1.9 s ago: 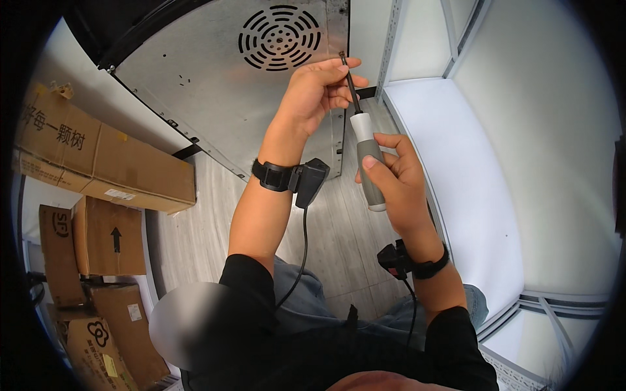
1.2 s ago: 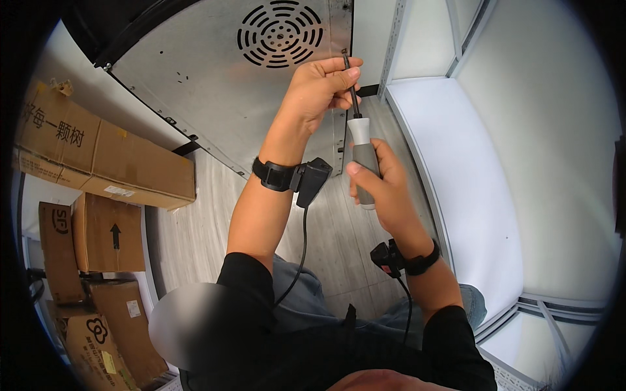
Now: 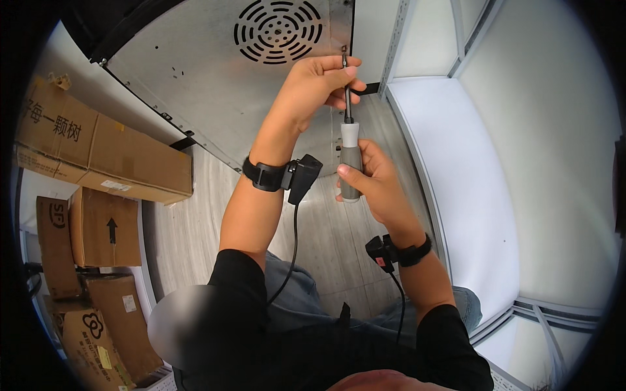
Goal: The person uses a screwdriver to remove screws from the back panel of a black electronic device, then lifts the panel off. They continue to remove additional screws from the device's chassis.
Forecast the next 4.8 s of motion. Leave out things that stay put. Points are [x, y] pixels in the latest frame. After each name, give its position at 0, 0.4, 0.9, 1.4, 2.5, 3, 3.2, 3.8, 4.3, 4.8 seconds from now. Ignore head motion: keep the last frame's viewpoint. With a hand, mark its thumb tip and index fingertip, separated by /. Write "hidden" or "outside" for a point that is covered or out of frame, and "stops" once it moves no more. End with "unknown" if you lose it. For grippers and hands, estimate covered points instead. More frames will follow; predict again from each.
gray-handled screwdriver: [349, 132] [357, 134] [364, 135] [366, 134] [367, 142] [488, 155] [535, 191] [499, 267] [493, 278] [493, 276]
small dark screw: [343, 48] [348, 51] [354, 53] [358, 54] [366, 66] [485, 130] [551, 185] hidden hidden [504, 336]
left hand: [355, 70]/[358, 65] [365, 74]/[362, 70] [371, 75]/[365, 71] [371, 74]/[368, 72] [360, 64]/[370, 77] [427, 76]/[440, 85] [486, 115]/[493, 117] [501, 222]/[501, 222] [500, 242]/[499, 241] [497, 240]/[497, 234]
right hand: [342, 164]/[340, 149] [347, 165]/[344, 155] [362, 163]/[346, 154] [351, 166]/[356, 154] [362, 180]/[365, 156] [506, 181]/[494, 164] [553, 217]/[541, 200] [496, 281]/[496, 272] [486, 287]/[489, 283] [486, 286]/[490, 281]

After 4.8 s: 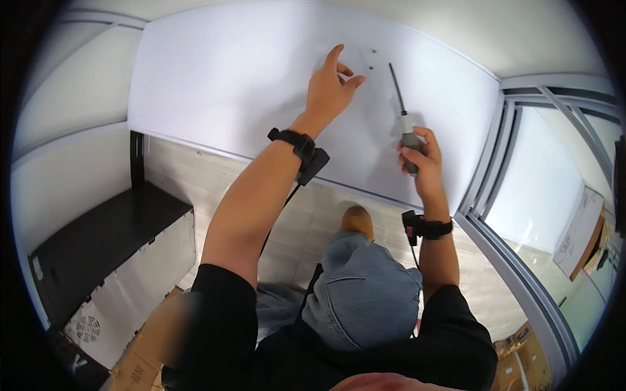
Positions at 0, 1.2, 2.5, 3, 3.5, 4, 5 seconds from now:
gray-handled screwdriver: [406, 122] [163, 326] [157, 320] [156, 329] [159, 315] [159, 316] [159, 311]
small dark screw: hidden [108, 296] [108, 295] [109, 315] [108, 294] stops
left hand: [354, 76]/[348, 68] [121, 307]/[120, 289] [120, 306]/[116, 288] [121, 305]/[114, 287] [119, 297]/[117, 287] stops
right hand: [405, 148]/[409, 130] [180, 346]/[169, 325] [176, 339]/[163, 318] [172, 356]/[154, 330] [181, 330]/[158, 312] [173, 334]/[163, 310] [175, 328]/[162, 302]

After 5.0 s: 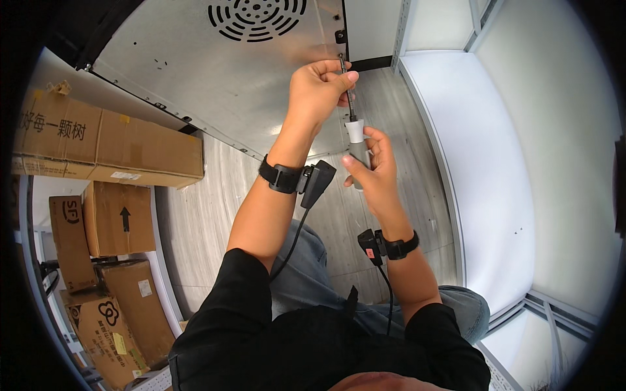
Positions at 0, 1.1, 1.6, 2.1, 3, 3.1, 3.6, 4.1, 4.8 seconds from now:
gray-handled screwdriver: [354, 129] [355, 132] [443, 132] [553, 207] [496, 266] [496, 266] [500, 258] [489, 178] [375, 166]
small dark screw: [340, 56] [341, 59] [387, 74] [541, 168] [540, 242] [540, 243] [513, 291] stops
left hand: [353, 74]/[349, 69] [338, 59]/[350, 68] [385, 66]/[400, 69] [522, 148]/[523, 150] [501, 230]/[501, 229] [502, 230]/[502, 229] [501, 220]/[501, 217] [452, 119]/[465, 127] [369, 102]/[382, 105]
right hand: [348, 156]/[359, 129] [348, 167]/[360, 145] [461, 156]/[460, 143] [565, 225]/[558, 220] [494, 277]/[492, 274] [494, 276]/[491, 274] [498, 270]/[496, 267] [500, 203]/[497, 197] [383, 193]/[378, 177]

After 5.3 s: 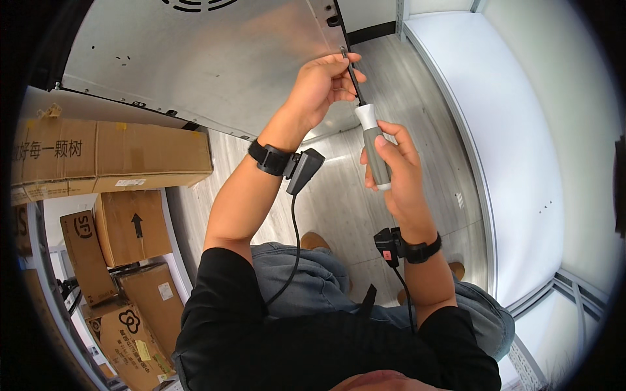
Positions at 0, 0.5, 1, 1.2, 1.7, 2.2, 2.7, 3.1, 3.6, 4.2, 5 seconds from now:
left hand: [343, 60]/[359, 60] [343, 59]/[360, 59] [345, 60]/[358, 59] [344, 59]/[358, 58] [345, 54]/[360, 59] [351, 60]/[354, 61] [357, 64]/[355, 66] [354, 66]/[354, 62] [361, 70]/[355, 65] [358, 67]/[354, 70] [346, 49]/[354, 63]
right hand: [381, 138]/[373, 126] [383, 137]/[374, 126] [385, 136]/[376, 125] [385, 136]/[376, 125] [374, 138]/[374, 126] [365, 141]/[357, 133] [352, 149]/[359, 131] [376, 142]/[357, 135] [352, 150]/[360, 132] [353, 154]/[363, 130] [360, 151]/[364, 128]

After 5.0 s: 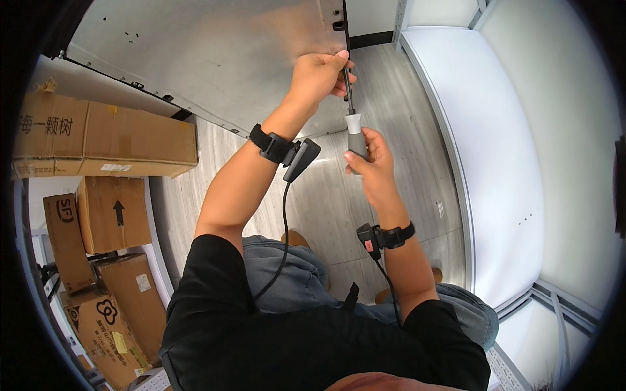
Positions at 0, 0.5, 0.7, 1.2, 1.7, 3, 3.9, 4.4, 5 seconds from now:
gray-handled screwdriver: [353, 121] [353, 124] [353, 127] [398, 157] [402, 172] [405, 157] [293, 122] [291, 124] [288, 124]
small dark screw: [344, 52] [343, 55] [343, 60] [400, 98] [419, 106] [503, 145] stops
left hand: [346, 53]/[351, 67] [340, 56]/[354, 67] [341, 59]/[352, 66] [399, 96]/[405, 101] [410, 112]/[413, 118] [408, 104]/[414, 109] [265, 78]/[276, 79] [265, 82]/[272, 84] [273, 84]/[269, 86]
right hand: [349, 151]/[354, 130] [349, 157]/[356, 136] [353, 157]/[358, 137] [402, 184]/[398, 168] [403, 194]/[398, 185] [402, 179]/[399, 168] [308, 136]/[299, 129] [305, 135]/[295, 130] [285, 147]/[292, 139]

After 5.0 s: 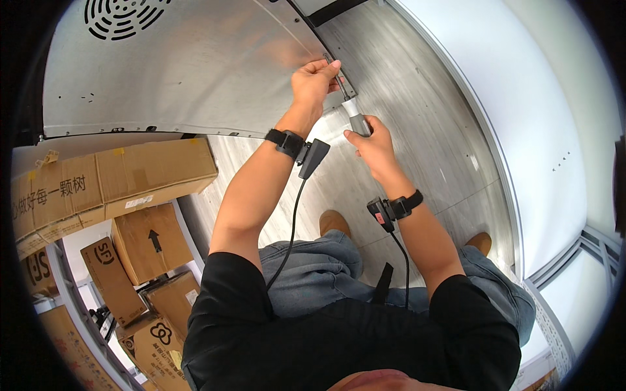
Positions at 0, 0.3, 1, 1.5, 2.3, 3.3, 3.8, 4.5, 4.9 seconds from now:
gray-handled screwdriver: [350, 107] [350, 108] [354, 109] [354, 108] [353, 109] [387, 123] [425, 147] [450, 148] [428, 131]
small dark screw: [325, 56] [326, 57] [329, 56] [330, 56] [333, 59] [370, 69] [414, 75] [456, 67] [456, 71]
left hand: [338, 63]/[333, 64] [333, 64]/[334, 64] [339, 65]/[339, 66] [344, 65]/[341, 67] [333, 58]/[339, 64] [367, 70]/[376, 71] [422, 81]/[426, 87] [460, 81]/[460, 79] [418, 79]/[421, 78]
right hand: [346, 130]/[353, 121] [361, 124]/[349, 124] [364, 124]/[358, 120] [359, 128]/[361, 119] [354, 135]/[358, 120] [398, 144]/[393, 134] [429, 160]/[425, 162] [448, 162]/[442, 162] [431, 145]/[426, 147]

